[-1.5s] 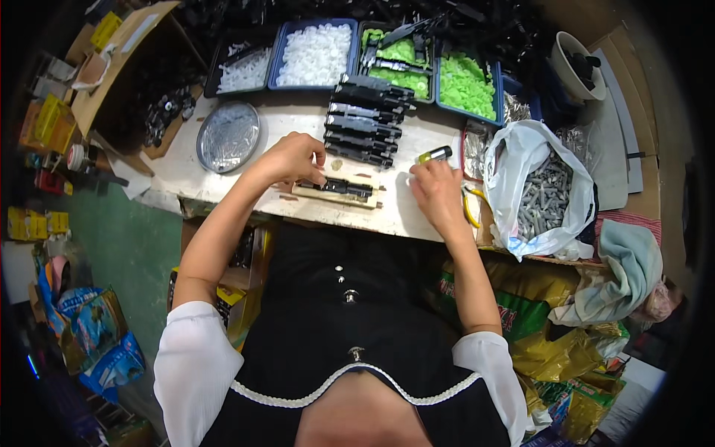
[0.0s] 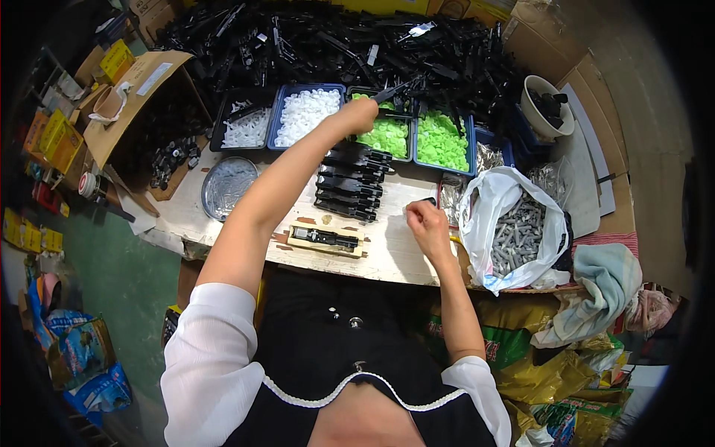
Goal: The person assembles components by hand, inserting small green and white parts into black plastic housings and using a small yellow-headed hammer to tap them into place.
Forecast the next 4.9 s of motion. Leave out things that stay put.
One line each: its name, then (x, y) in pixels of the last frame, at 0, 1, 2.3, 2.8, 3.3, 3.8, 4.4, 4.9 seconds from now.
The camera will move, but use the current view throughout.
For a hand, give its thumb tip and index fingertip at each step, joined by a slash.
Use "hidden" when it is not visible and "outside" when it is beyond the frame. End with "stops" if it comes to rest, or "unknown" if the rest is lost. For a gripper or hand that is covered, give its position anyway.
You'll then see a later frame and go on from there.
small green plastic part: hidden (331, 227) (318, 234) hidden hidden hidden hidden hidden
left hand: (363, 125)/(368, 119) (325, 230)/(325, 224) (320, 242)/(322, 229) (346, 214)/(348, 206) (435, 151)/(435, 150) (429, 144)/(433, 143) (433, 140)/(435, 141) (386, 194)/(390, 186)
right hand: (409, 215)/(410, 211) (335, 215)/(331, 219) (333, 241)/(327, 235) (425, 211)/(423, 205) (456, 215)/(458, 210) (462, 207)/(458, 204) (469, 204)/(465, 202) (449, 204)/(446, 201)

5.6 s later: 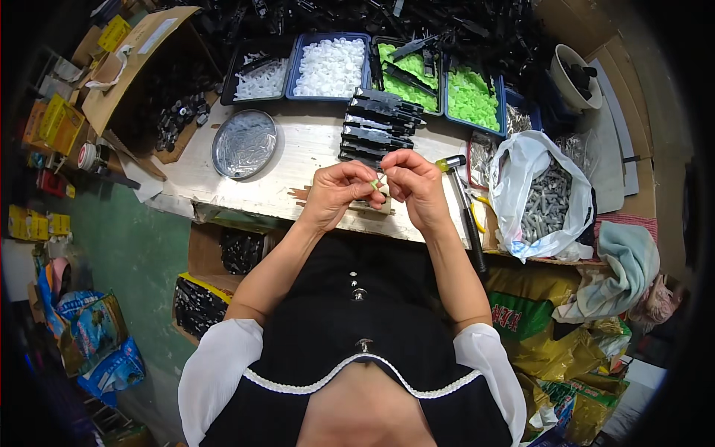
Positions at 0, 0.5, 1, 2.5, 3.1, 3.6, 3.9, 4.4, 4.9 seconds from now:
small green plastic part: (375, 184) (373, 184) (373, 189) (340, 193) (348, 192) (355, 192) stops
left hand: (369, 188)/(372, 181) (366, 190)/(367, 183) (367, 193)/(368, 186) (345, 195)/(344, 192) (345, 196)/(344, 192) (348, 194)/(351, 187) (348, 193)/(349, 188) (286, 74)/(287, 66) (250, 60)/(251, 52)
right hand: (391, 169)/(387, 163) (383, 173)/(379, 168) (385, 174)/(381, 169) (364, 193)/(365, 190) (358, 194)/(359, 192) (463, 174)/(462, 168) (534, 192)/(535, 188) (533, 193)/(534, 189) (547, 183)/(548, 180)

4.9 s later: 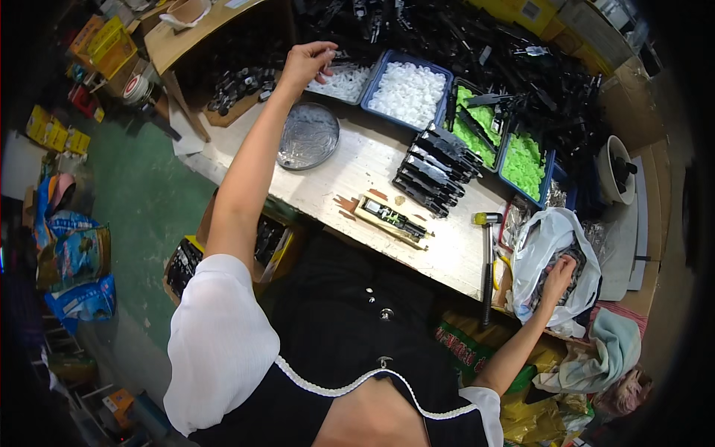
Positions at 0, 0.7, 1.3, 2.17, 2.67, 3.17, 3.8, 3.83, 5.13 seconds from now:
small white plastic plunger: (334, 54) (332, 119) (333, 128) (395, 189) (392, 202) (404, 215) (394, 215) stops
small gray plastic cylinder: (571, 259) (568, 261) (480, 219) (414, 201) (406, 209) (420, 222) (409, 223) stops
left hand: (334, 58)/(336, 50) (327, 120)/(332, 118) (332, 130)/(332, 126) (387, 190)/(391, 183) (388, 192)/(390, 191) (395, 199)/(398, 195) (391, 222)/(396, 211) stops
right hand: (563, 259)/(565, 256) (564, 259)/(570, 258) (481, 226)/(488, 219) (417, 209)/(424, 205) (422, 220)/(419, 218) (428, 231)/(432, 221) (422, 232)/(424, 224) (422, 232)/(423, 224) (415, 233)/(417, 225)

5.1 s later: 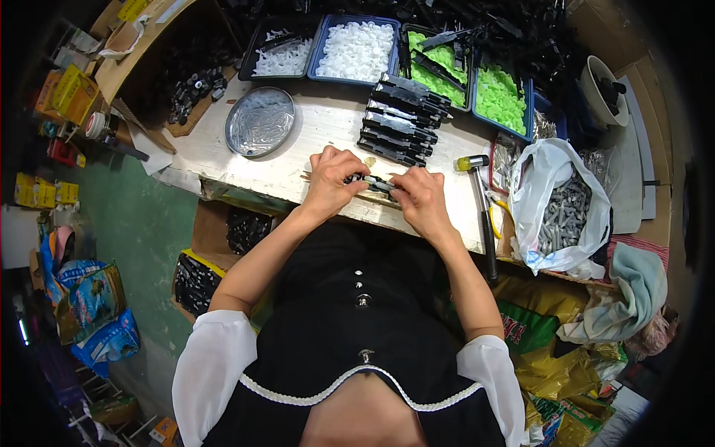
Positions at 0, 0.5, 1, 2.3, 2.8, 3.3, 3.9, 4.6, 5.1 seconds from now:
black plastic housing cover: (438, 70) (438, 70) (438, 70) (447, 78) (463, 122) (350, 178) (340, 167) (378, 188) (378, 188)
left hand: (365, 185)/(365, 176) (365, 186)/(365, 178) (365, 186)/(363, 185) (370, 194)/(374, 190) (366, 188)/(367, 185) (343, 189)/(345, 166) (339, 176)/(345, 155) (334, 183)/(353, 177) (341, 187)/(367, 183)
right hand: (396, 193)/(395, 184) (398, 193)/(396, 183) (408, 195)/(397, 187) (443, 79)/(440, 71) (455, 124)/(468, 106) (374, 190)/(375, 172) (355, 179)/(353, 160) (453, 188)/(465, 172) (478, 193)/(482, 181)

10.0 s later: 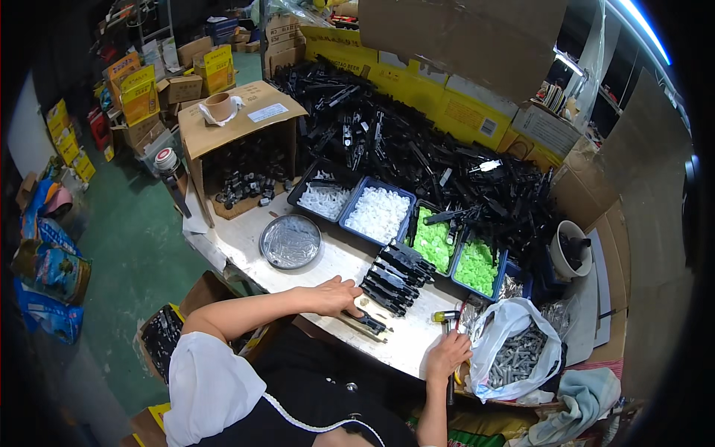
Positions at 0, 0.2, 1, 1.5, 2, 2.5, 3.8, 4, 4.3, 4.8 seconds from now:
yellow-headed hammer: (447, 316) (447, 316) (399, 319) (392, 314) (380, 316) (360, 310) (419, 310) (422, 325) stops
black plastic housing: (365, 323) (365, 323) (365, 323) (365, 323) (365, 323) (365, 323) (363, 321) (375, 314) (407, 264) (410, 256)
black plastic housing cover: (366, 321) (366, 321) (366, 321) (366, 321) (366, 321) (366, 321) (364, 319) (376, 311) (408, 261) (410, 253)
left hand: (346, 311)/(362, 317) (344, 312)/(361, 318) (340, 313)/(360, 314) (339, 311)/(361, 314) (343, 310)/(364, 313) (340, 306)/(364, 293) (350, 319)/(362, 311) (358, 309)/(374, 306) (388, 273)/(405, 273) (340, 241)/(345, 232)
right hand: (445, 337)/(452, 336) (445, 338)/(451, 336) (403, 338)/(407, 337) (391, 336)/(398, 337) (385, 338)/(392, 340) (372, 326)/(377, 326) (419, 325)/(423, 327) (431, 340)/(435, 336) (439, 323)/(440, 317) (427, 242)/(420, 232)

